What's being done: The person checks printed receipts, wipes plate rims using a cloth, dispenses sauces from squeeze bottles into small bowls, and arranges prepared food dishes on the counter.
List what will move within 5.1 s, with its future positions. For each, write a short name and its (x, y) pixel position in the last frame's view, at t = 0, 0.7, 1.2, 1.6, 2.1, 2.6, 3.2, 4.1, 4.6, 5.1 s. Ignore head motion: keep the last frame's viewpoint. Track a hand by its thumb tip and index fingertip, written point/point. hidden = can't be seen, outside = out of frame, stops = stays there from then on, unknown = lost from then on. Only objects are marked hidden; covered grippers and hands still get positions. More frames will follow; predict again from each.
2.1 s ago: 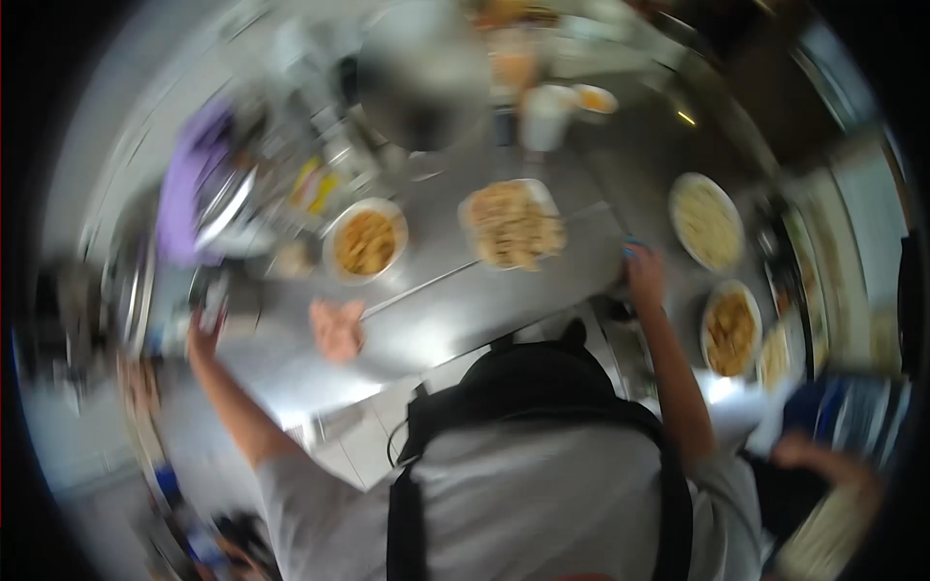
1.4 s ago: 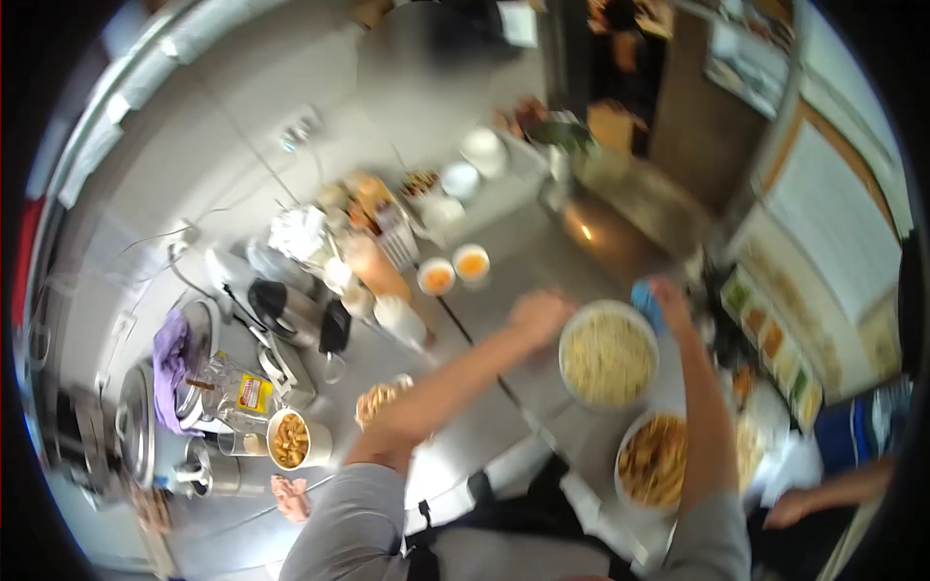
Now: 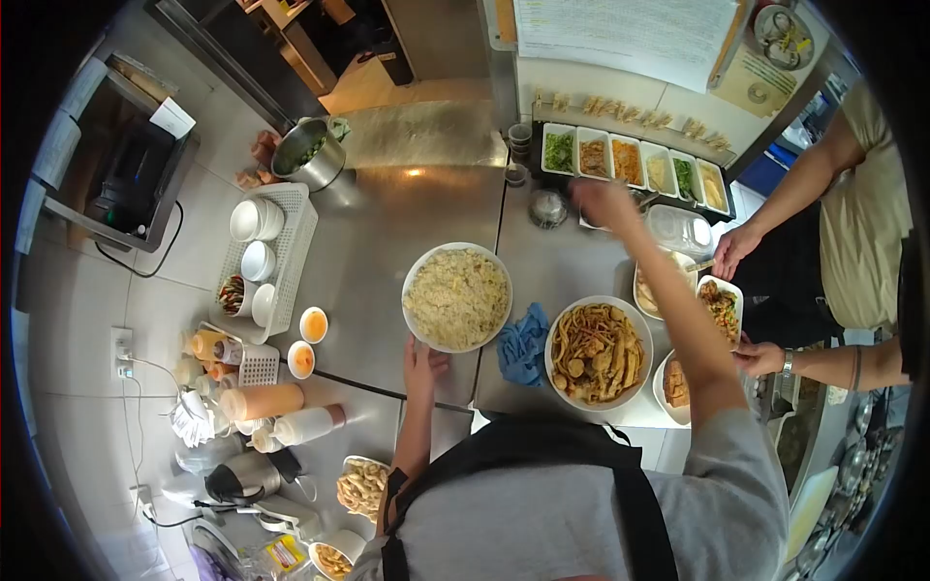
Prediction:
blue cloth: (523, 346) (523, 346) (523, 346) (523, 346) (483, 366) (441, 395) (426, 423) (415, 382) (461, 394) (502, 372)
round bowl of fried rice: (456, 298) (457, 297) (446, 253) (400, 184) stops
wooden clothespin: hidden (510, 222) (403, 136) stops
square dish of pale fried strips: (363, 487) (363, 487) (363, 487) (363, 487) (363, 487) (365, 485) (365, 477) (381, 423) (398, 309) (395, 251)
left hand: (425, 342)/(415, 334) (428, 342)/(423, 330) (416, 287)/(412, 285) (381, 211)/(392, 215) (355, 540)/(355, 535) (355, 523)/(375, 505) (363, 513)/(373, 498) (380, 466)/(374, 445) (371, 348)/(379, 333) (371, 280)/(378, 277)
right hand: (576, 197)/(576, 191) (510, 209)/(511, 205) (489, 233)/(498, 205) (518, 312)/(513, 299) (489, 373)/(471, 367) (429, 399)/(422, 389) (407, 439)/(395, 430) (392, 369)/(361, 377) (440, 379)/(429, 383) (497, 344)/(488, 344)

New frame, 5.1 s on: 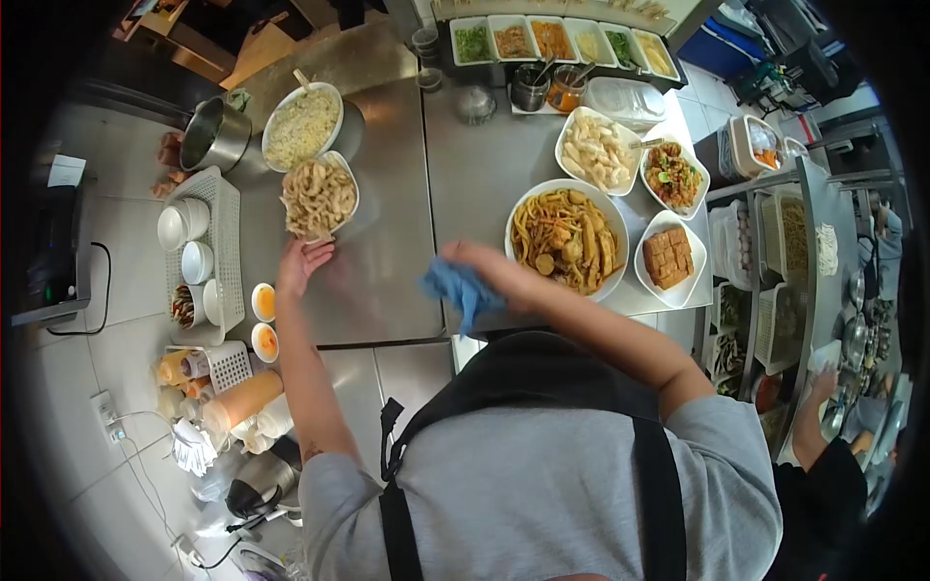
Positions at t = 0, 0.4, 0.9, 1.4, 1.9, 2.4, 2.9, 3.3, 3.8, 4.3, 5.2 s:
blue cloth: (462, 289) (506, 158) (499, 150) (525, 175) (522, 198) (523, 176) (543, 197) (524, 204) (448, 182) (546, 206) (541, 219)
round bowl of stir-fried noodles: (567, 240) (567, 240) (543, 244) (479, 263) (461, 262) (469, 260) (467, 253) (464, 255) (463, 253) (469, 253) (447, 254)
left hand: (303, 234)/(311, 229) (489, 222)/(491, 212) (490, 215)/(484, 210) (417, 246)/(411, 251) (421, 211)/(417, 213) (416, 229)/(408, 229) (407, 259)/(403, 252) (403, 260)/(401, 257) (402, 253)/(398, 246) (416, 279)/(424, 287) (390, 307)/(399, 303)
right hand: (445, 259)/(437, 263) (509, 157)/(504, 149) (505, 194)/(503, 190) (516, 210)/(520, 205) (497, 201)/(504, 195) (514, 218)/(528, 212) (527, 187)/(530, 179) (447, 191)/(445, 186) (439, 194)/(441, 187) (532, 230)/(541, 229) (532, 209)/(536, 206)

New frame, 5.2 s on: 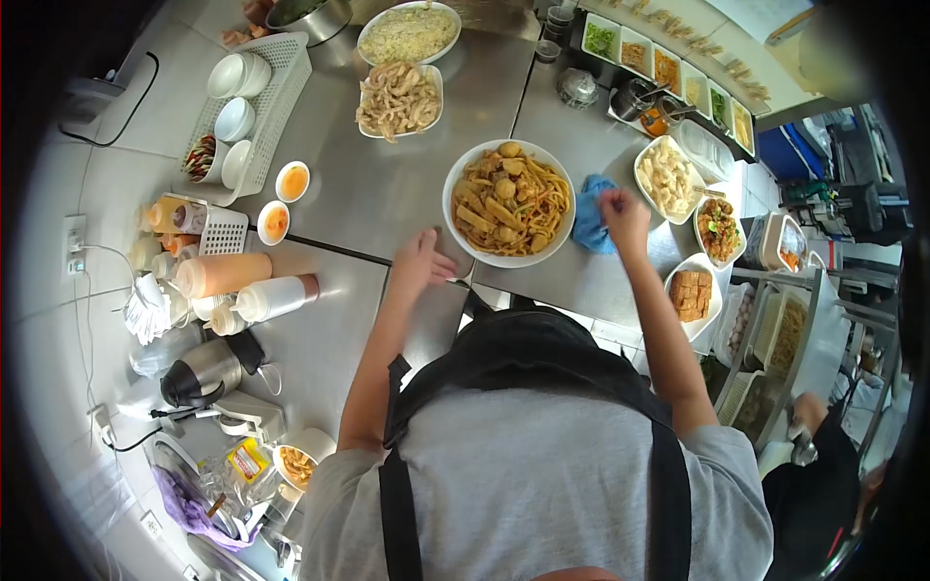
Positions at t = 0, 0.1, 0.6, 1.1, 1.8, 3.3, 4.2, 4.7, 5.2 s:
blue cloth: (593, 215) (593, 202) (586, 197) (575, 201) (563, 214) stops
round bowl of stir-fried noodles: (509, 203) (509, 203) (508, 202) (507, 152) (491, 79) stops
metal garnish spoon: hidden hidden hidden hidden hidden hidden (651, 59) (551, 37) hidden
small white dipping bowl: hidden hidden hidden hidden hidden hidden hidden (314, 228) (350, 208)
left hand: (433, 230)/(437, 233) (429, 208)/(438, 212) (451, 209)/(449, 206) (473, 185)/(477, 189) (457, 112)/(467, 120) (145, 237)/(143, 228) (165, 315)/(160, 321) (335, 248)/(321, 236) (246, 237)/(229, 231)
right hand: (600, 199)/(603, 198) (580, 156)/(583, 154) (570, 173)/(576, 171) (563, 229)/(549, 214) (620, 59)/(615, 60) (650, 67)/(653, 60) (660, 63)/(655, 59) (586, 47)/(573, 37) (646, 58)/(644, 53)

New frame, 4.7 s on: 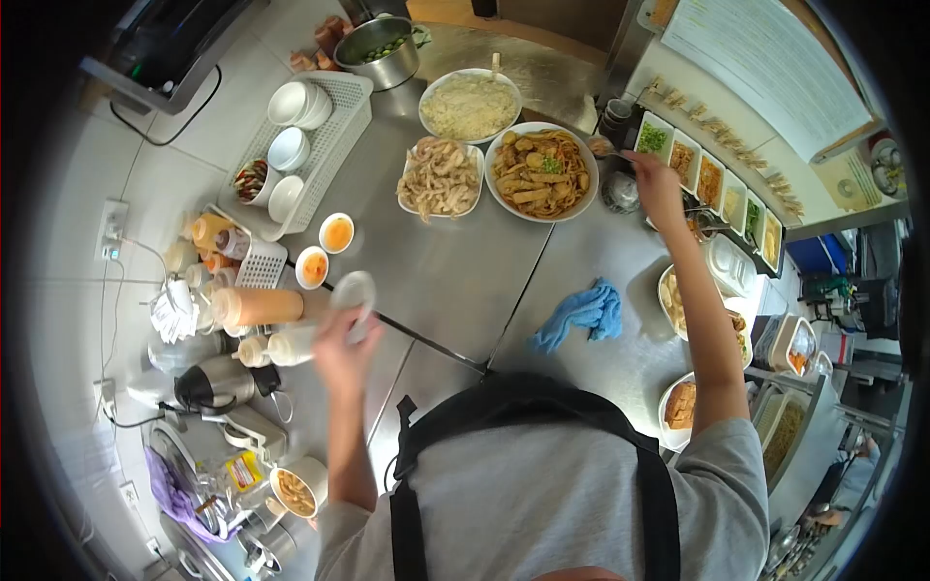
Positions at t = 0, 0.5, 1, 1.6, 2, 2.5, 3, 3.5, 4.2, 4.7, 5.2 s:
small white dipping bowl: (353, 298) (388, 275) (388, 275) (388, 275) (388, 275) (388, 275) (388, 275) (388, 275) (354, 283) stops
small white dipping bowl: hidden hidden hidden hidden (216, 330) (300, 149) (336, 136) stops
left hand: (371, 326)/(360, 314) (291, 304)/(275, 294) (247, 309)/(228, 305) (248, 310)/(221, 305) (222, 321)/(203, 330) (302, 169)/(284, 138) (319, 139)/(338, 105) (413, 346)/(420, 303) (361, 319)/(360, 305) (306, 375)/(255, 385) (291, 347)/(238, 379)
right hand: (637, 164)/(627, 151) (692, 167)/(691, 160) (598, 326)/(603, 308) (586, 324)/(593, 312) (582, 316)/(593, 307) (609, 305)/(606, 309) (579, 285)/(587, 291) (646, 163)/(647, 159) (648, 148)/(651, 151) stops

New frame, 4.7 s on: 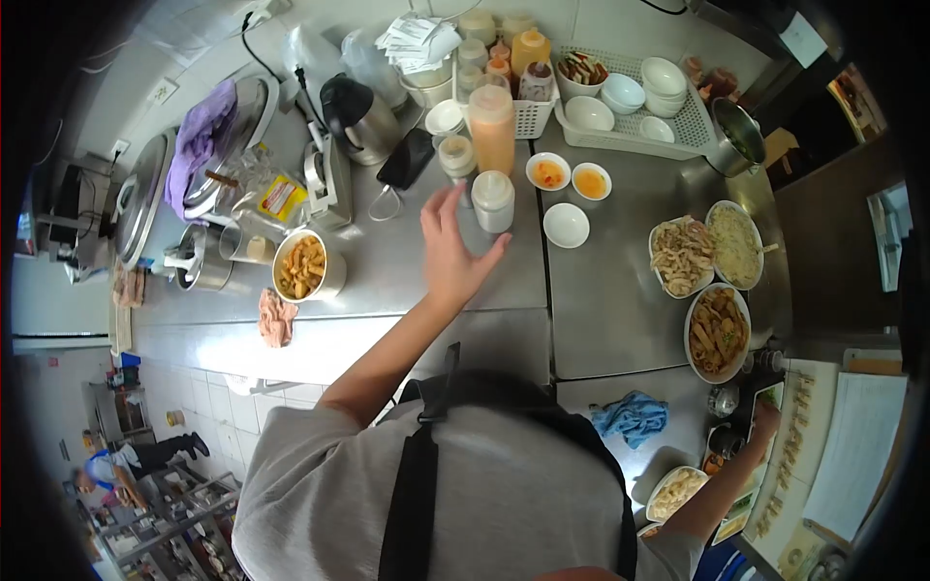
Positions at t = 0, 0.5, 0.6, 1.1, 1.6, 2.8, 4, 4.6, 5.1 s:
white translucent squeeze bottle: (493, 202) (467, 184) stops
large squeeze bottle of dark sauce: (478, 28) (478, 28) (478, 28) (482, 28) (477, 29) outside (602, 272) (624, 262) (626, 255)
left hand: (501, 237)/(463, 186) (494, 198)/(424, 152) (479, 188)/(410, 143) (493, 19)/(483, 1) (490, 29)/(476, 7) outside (544, 262)/(537, 210) (548, 239)/(538, 179) (502, 293)/(499, 253)
right hand: (761, 399)/(761, 402) (764, 399)/(759, 405) (771, 405)/(767, 402) (633, 239)/(629, 235) (577, 228)/(573, 225) (548, 228)/(556, 228) (593, 299)/(603, 238) (606, 281)/(601, 223) (607, 275)/(602, 215)

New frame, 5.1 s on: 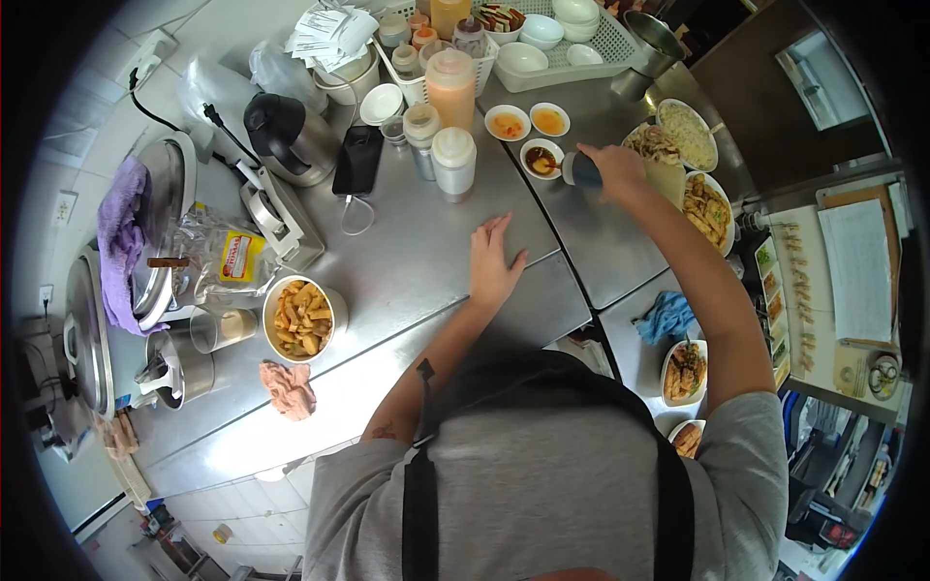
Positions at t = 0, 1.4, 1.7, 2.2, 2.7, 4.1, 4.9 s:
large squeeze bottle of dark sauce: (618, 174) (611, 78) outside outside outside hidden hidden
left hand: (523, 252)/(509, 214) (483, 213)/(478, 189) outside (349, 4)/outside (457, 133)/(480, 102) (500, 261)/(496, 232) (507, 275)/(494, 231)
right hand: (609, 199)/(582, 145) (592, 108)/(612, 50) outside outside unknown

